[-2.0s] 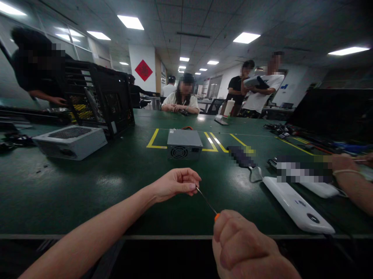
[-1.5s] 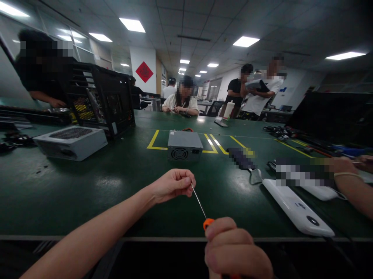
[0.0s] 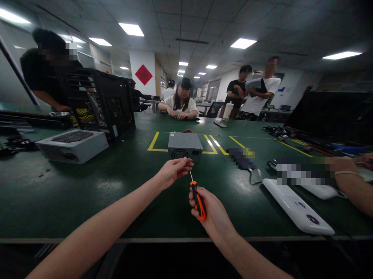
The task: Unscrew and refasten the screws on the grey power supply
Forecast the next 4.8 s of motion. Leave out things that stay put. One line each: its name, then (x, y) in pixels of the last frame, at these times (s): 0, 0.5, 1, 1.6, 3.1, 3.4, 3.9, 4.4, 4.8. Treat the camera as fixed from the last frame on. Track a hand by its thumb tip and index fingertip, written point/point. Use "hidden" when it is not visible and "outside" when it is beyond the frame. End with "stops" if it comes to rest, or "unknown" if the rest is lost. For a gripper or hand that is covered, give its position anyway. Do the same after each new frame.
orange and black screwdriver: (196, 195) (200, 177) (201, 187) (201, 177) (203, 164) (200, 165) (199, 168) (200, 170) (203, 163)
small metal screw: (189, 165) (192, 154) (190, 158) (194, 156) hidden hidden hidden hidden hidden
left hand: (187, 159)/(191, 161) (187, 153)/(192, 156) (190, 156)/(191, 158) (192, 154)/(194, 155) (183, 164)/(190, 156) (183, 164)/(191, 155) (184, 164)/(192, 155) (182, 172)/(192, 163) (155, 197)/(172, 180)
right hand: (195, 188)/(192, 190) (200, 174)/(198, 176) (199, 179)/(199, 183) (199, 172)/(199, 174) (205, 168)/(203, 166) (201, 172)/(198, 166) (198, 174)/(196, 171) (199, 176)/(196, 173) (200, 171)/(199, 170)

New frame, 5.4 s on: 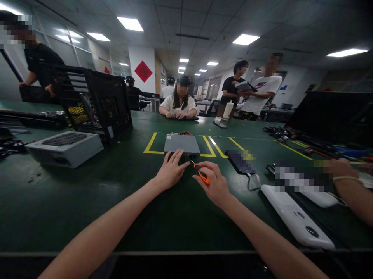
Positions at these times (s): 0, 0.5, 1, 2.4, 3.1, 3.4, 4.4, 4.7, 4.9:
right hand: (198, 178)/(199, 171) (197, 178)/(195, 174) (199, 183)/(193, 178) (198, 186)/(191, 183) (196, 188)/(189, 184) stops

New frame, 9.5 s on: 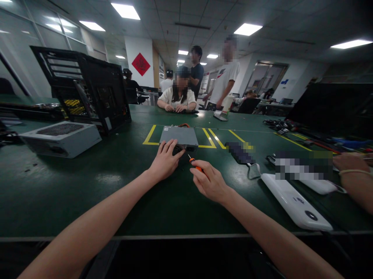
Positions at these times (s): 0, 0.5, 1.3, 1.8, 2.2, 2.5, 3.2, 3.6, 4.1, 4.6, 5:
orange and black screwdriver: (195, 164) (193, 160) (194, 160) (226, 176) (220, 188) (225, 188) (235, 217) (236, 220) (239, 223) (245, 219) (232, 218)
small metal screw: hidden hidden hidden hidden hidden hidden (197, 165) (197, 166) (197, 171) (204, 170) (195, 166)
left hand: (177, 159)/(185, 150) (178, 159)/(185, 150) (177, 159)/(185, 150) (179, 172)/(188, 170) (180, 173)/(181, 175) (179, 169)/(181, 170) (196, 164)/(196, 167) (197, 164)/(196, 169) (197, 163)/(195, 164) (194, 162)/(193, 167) (194, 161)/(193, 168)
right hand: (196, 175)/(190, 171) (197, 171)/(191, 169) (199, 175)/(193, 172) (222, 183)/(231, 176) (218, 194)/(225, 189) (222, 193)/(231, 189) (237, 224)/(249, 236) (239, 224)/(248, 239) (241, 227)/(249, 244) (245, 226)/(262, 240) (232, 226)/(241, 231)

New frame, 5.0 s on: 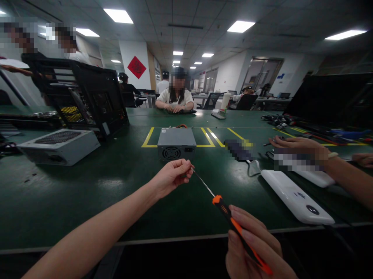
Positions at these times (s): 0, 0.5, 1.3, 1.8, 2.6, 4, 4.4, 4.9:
orange and black screwdriver: (230, 218) (222, 213) (216, 207) (206, 200) (222, 205) (203, 194) (208, 194) (202, 195)
small metal screw: (193, 167) (187, 165) (188, 163) (187, 164) (188, 161) (185, 157) (187, 156) (185, 158)
left hand: (192, 162)/(190, 169) (187, 156)/(189, 165) (189, 158)/(189, 168) (188, 157)/(189, 168) (187, 158)/(187, 161) (185, 156)/(185, 159) (185, 156)/(190, 158) (184, 155)/(186, 159)
right hand: (231, 226)/(239, 231) (221, 224)/(230, 224) (215, 219)/(216, 217) (206, 219)/(206, 219) (221, 222)/(234, 213) (204, 201)/(203, 194) (206, 199)/(207, 195) (203, 198)/(202, 196)

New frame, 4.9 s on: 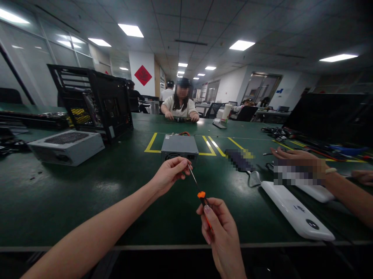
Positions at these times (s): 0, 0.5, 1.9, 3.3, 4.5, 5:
orange and black screwdriver: (204, 201) (205, 202) (203, 200) (244, 187) (231, 219) (229, 224)
small metal screw: (189, 165) (189, 163) (187, 165) hidden (203, 176) (197, 182)
left hand: (189, 161)/(190, 165) (189, 164)/(192, 166) (186, 162)/(187, 164) (168, 168)/(172, 167) (198, 176)/(195, 174) (197, 181)/(196, 172)
right hand: (206, 205)/(203, 203) (204, 204)/(203, 205) (201, 195)/(200, 199) (244, 185)/(240, 184) (226, 224)/(227, 214) (225, 231)/(224, 218)

